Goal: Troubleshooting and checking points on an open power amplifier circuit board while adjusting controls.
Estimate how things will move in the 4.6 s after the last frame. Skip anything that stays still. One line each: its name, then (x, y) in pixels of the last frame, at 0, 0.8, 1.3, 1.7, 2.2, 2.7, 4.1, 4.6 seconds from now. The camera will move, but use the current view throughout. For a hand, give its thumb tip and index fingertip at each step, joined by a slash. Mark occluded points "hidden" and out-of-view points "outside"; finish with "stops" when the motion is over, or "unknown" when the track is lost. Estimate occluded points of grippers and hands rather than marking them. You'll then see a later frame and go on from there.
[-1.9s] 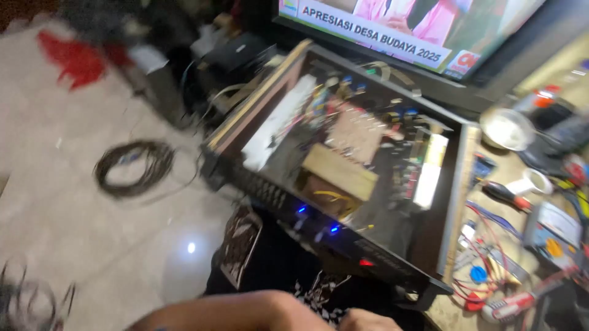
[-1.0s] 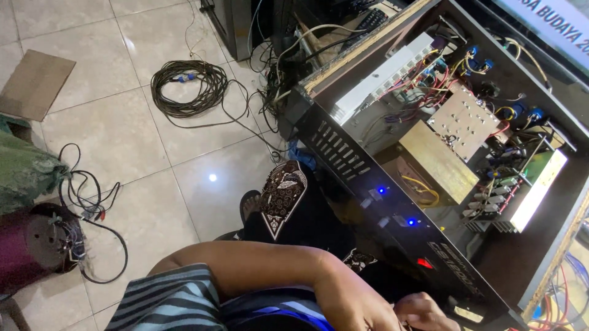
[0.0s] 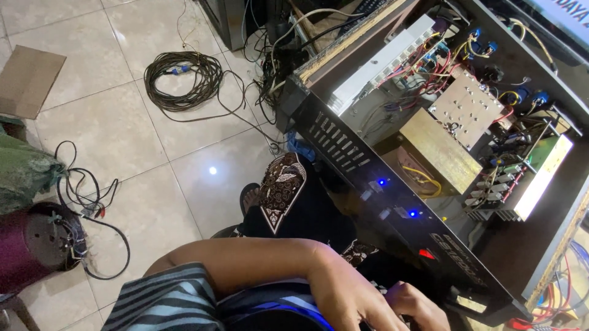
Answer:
small grey volume knob: (366, 195) (366, 195) (366, 195) (366, 195) (366, 195) (366, 195) (334, 192) (334, 192)
left hand: outside outside (351, 308)/outside (369, 265)/(426, 305) (360, 306)/(356, 319) (368, 199)/(380, 204) (333, 195)/(334, 202) (333, 196)/(334, 203)
right hand: (396, 320)/(389, 314) (392, 319)/(396, 317) (388, 311)/(386, 293) (380, 284)/(378, 280) (364, 290)/(357, 265) (509, 306)/(515, 283) (527, 233)/(510, 218) (528, 234)/(511, 220)

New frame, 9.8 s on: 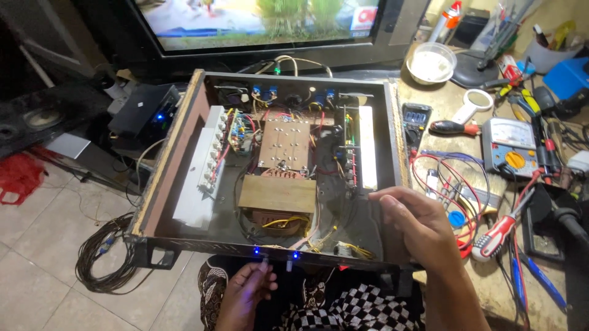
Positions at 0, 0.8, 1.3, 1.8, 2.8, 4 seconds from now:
small grey volume knob: (266, 260) (264, 261) (263, 263) (260, 263) (252, 267) (255, 265)
right hand: (387, 203)/(373, 197) (391, 201)/(377, 198) (391, 200)/(377, 198) (394, 199)/(379, 196) (405, 197)/(391, 195) (400, 198)/(386, 195)

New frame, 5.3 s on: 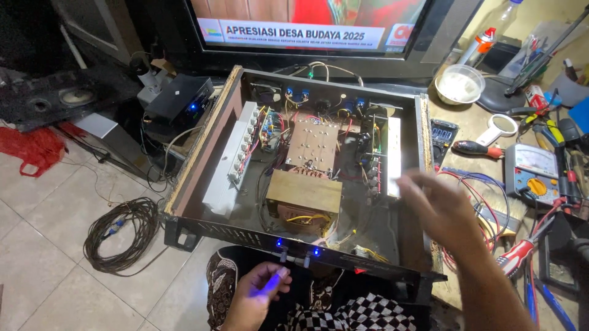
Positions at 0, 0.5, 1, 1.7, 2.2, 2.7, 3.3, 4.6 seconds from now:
left hand: (282, 274)/(287, 274) (264, 283)/(270, 280) (267, 89)/(259, 79) (270, 78)/(262, 74) stops
right hand: (403, 183)/(398, 184) (350, 90)/(360, 78) (354, 91)/(367, 81) (353, 84)/(362, 78) (403, 69)/(398, 78) (356, 92)/(366, 86) (346, 99)/(350, 90) (346, 104)/(347, 94)

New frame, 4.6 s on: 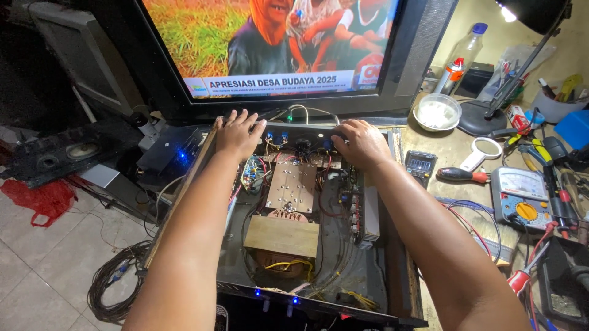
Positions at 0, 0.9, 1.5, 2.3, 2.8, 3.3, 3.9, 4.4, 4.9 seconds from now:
left hand: (263, 121)/(256, 116) (262, 122)/(255, 116) (263, 122)/(257, 116) (264, 123)/(257, 116) (264, 123)/(258, 116) (264, 122)/(257, 115) (264, 121)/(257, 115) (266, 121)/(258, 114) (254, 143)/(257, 137)

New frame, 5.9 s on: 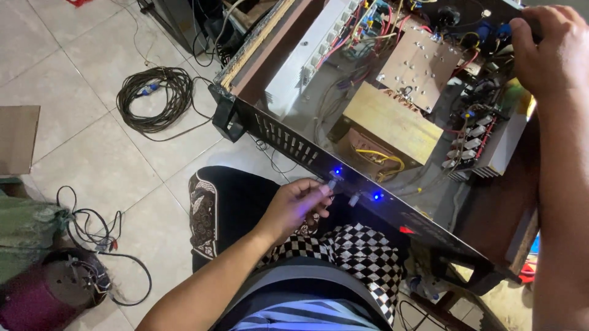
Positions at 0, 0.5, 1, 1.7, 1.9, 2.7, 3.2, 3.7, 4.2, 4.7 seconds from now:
left hand: (324, 190)/(331, 195) (343, 205)/(344, 209) (334, 195)/(339, 198) (328, 187)/(338, 196) stops
right hand: (522, 19)/(531, 14) (518, 18)/(526, 10) (517, 17)/(524, 11) (515, 17)/(521, 12) stops

